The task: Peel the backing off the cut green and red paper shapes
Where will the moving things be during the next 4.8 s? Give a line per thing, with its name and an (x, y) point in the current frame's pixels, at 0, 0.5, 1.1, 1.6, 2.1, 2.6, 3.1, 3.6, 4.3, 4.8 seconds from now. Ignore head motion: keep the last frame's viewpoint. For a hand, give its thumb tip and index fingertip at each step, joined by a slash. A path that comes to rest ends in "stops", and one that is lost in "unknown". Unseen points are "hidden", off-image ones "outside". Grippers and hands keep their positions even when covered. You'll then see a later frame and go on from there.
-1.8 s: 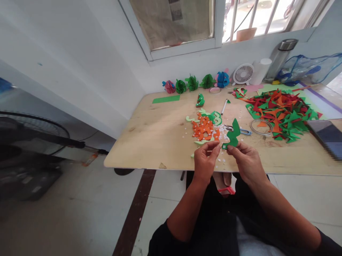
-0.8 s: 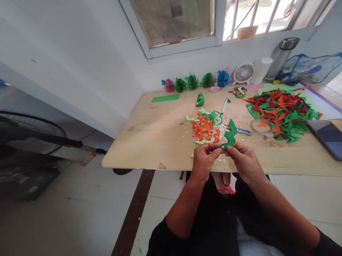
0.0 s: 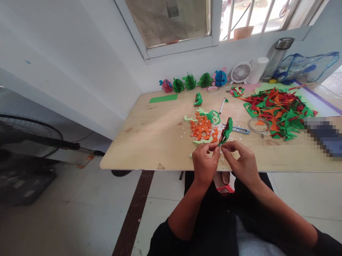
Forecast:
layered green and red paper shape: (227, 132) (228, 132) (224, 132) (223, 133) (222, 133) (224, 134) (222, 135) (222, 136) stops
right hand: (224, 149)/(223, 150) (223, 147)/(222, 150) (222, 148)/(221, 151) (222, 148)/(222, 151) (223, 149)/(222, 151) (222, 149)/(223, 152) (222, 151)/(224, 155) (222, 151)/(223, 155) (237, 147)/(233, 147) (234, 145)/(231, 149)

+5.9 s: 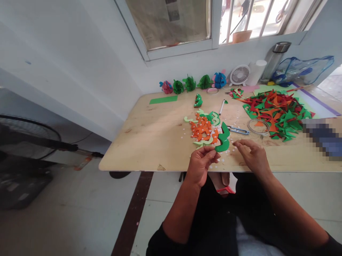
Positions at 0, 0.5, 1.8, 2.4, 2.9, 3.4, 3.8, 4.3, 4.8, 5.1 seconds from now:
layered green and red paper shape: (223, 139) (228, 140) (227, 139) (233, 142) (233, 142) (235, 141) (236, 139) (238, 135) (225, 140) (228, 139)
wavy green paper cutout: hidden hidden hidden hidden hidden (211, 117) (211, 117) (213, 118) (215, 132) (217, 141)
wavy pale green paper strip: hidden (193, 156) (193, 156) (193, 156) (197, 148) (190, 140) (189, 141) (187, 142) stops
left hand: (218, 152)/(216, 150) (221, 154)/(220, 152) (222, 151)/(221, 149) (197, 154)/(197, 149) (197, 152)/(198, 149) (187, 143)/(187, 141) (203, 119)/(207, 117) (208, 122)/(212, 123) (217, 145)/(222, 142) (218, 145)/(221, 141)
right hand: (235, 145)/(233, 143) (229, 147)/(227, 147) (227, 150)/(226, 146) (231, 148)/(232, 149) (232, 149)/(233, 150) (235, 148)/(234, 149) (236, 146)/(235, 147) (238, 142)/(236, 143) (225, 146)/(222, 147) (227, 145)/(225, 144)

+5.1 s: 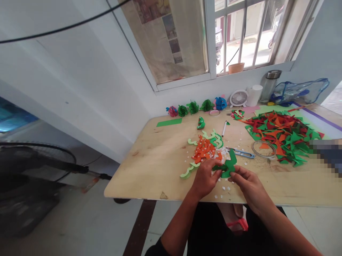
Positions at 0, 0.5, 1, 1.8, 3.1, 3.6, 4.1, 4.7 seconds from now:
layered green and red paper shape: (230, 165) (233, 161) (231, 163) (231, 163) (229, 178) stops
wavy green paper cutout: (219, 168) (220, 170) (214, 164) (206, 161) (224, 170) (224, 171) (224, 173) (224, 175)
left hand: (221, 172)/(223, 167) (219, 172)/(217, 168) (214, 165)/(205, 156) (206, 165)/(203, 164) (228, 178)/(223, 179) (224, 176)/(221, 176) stops
right hand: (229, 173)/(228, 170) (232, 169)/(233, 166) (230, 172)/(229, 170) (230, 171)/(230, 172) (230, 181)/(229, 183) (229, 184)/(229, 185) (229, 185)/(229, 188) (230, 186)/(229, 189)

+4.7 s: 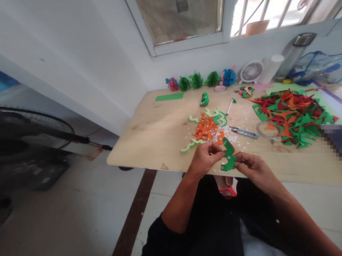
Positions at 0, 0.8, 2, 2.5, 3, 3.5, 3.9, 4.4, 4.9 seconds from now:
layered green and red paper shape: (229, 156) (229, 156) (232, 154) (236, 164) (234, 169) (234, 166) (232, 161) (231, 168) (230, 169)
wavy green paper cutout: (228, 152) (228, 154) (232, 153) (236, 164) (234, 169) (234, 166) (232, 161) (231, 168) (230, 169)
smartphone: (335, 139) (335, 139) (335, 139) (335, 139) (335, 139) (335, 139) (335, 139) outside hidden
left hand: (228, 153)/(223, 154) (227, 153)/(224, 151) (232, 151)/(230, 148) (240, 156)/(237, 157) (233, 149)/(230, 150) (235, 153)/(233, 152) (233, 152)/(230, 151) (233, 156)/(227, 156) (231, 158)/(226, 157)
right hand: (232, 163)/(230, 165) (231, 162)/(228, 162) (235, 158)/(235, 165) (236, 153)/(232, 153) (232, 156)/(229, 160) (233, 154)/(231, 158) (245, 154)/(240, 151) (341, 151)/outside unknown

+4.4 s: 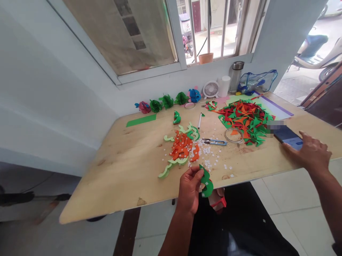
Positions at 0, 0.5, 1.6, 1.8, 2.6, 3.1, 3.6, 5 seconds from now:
layered green and red paper shape: (206, 182) (205, 184) (202, 175) (203, 174) (201, 174) stops
wavy green paper cutout: (206, 182) (205, 184) (202, 175) (203, 174) (201, 174) stops
smartphone: (287, 137) hidden (237, 144) stops
left hand: (205, 170)/(202, 170) (204, 172)/(201, 172) (202, 169)/(201, 168) (202, 167)/(202, 166) (196, 164)/(194, 164) (196, 165)/(194, 165) (195, 165)/(192, 165) (194, 165)/(190, 165)

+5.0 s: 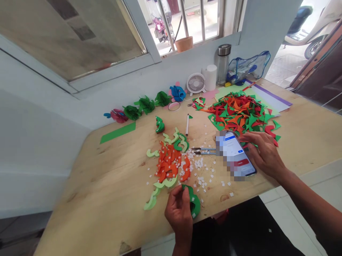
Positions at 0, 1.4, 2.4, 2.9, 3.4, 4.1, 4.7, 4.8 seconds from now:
layered green and red paper shape: (194, 202) (196, 202) (194, 202) (194, 202) (194, 202) outside outside outside
wavy green paper cutout: (194, 202) (196, 202) (194, 202) (194, 202) (194, 202) outside outside outside
smartphone: (236, 154) (233, 155) (250, 149) (285, 135) (281, 139) (278, 140) (289, 146) (289, 146)
left hand: (185, 191)/(182, 188) (188, 191)/(186, 186) (187, 190)/(184, 186) (186, 190)/(182, 186) (186, 190)/(182, 187) (184, 254)/(178, 239) (189, 252)/(185, 239) (196, 244)/(191, 232)
right hand: (249, 145)/(242, 138) (230, 167)/(238, 146) (249, 162)/(258, 140) (281, 147)/(293, 127) (279, 150)/(286, 129) (271, 143)/(278, 127) (233, 137)/(236, 126) (237, 140)/(238, 128)

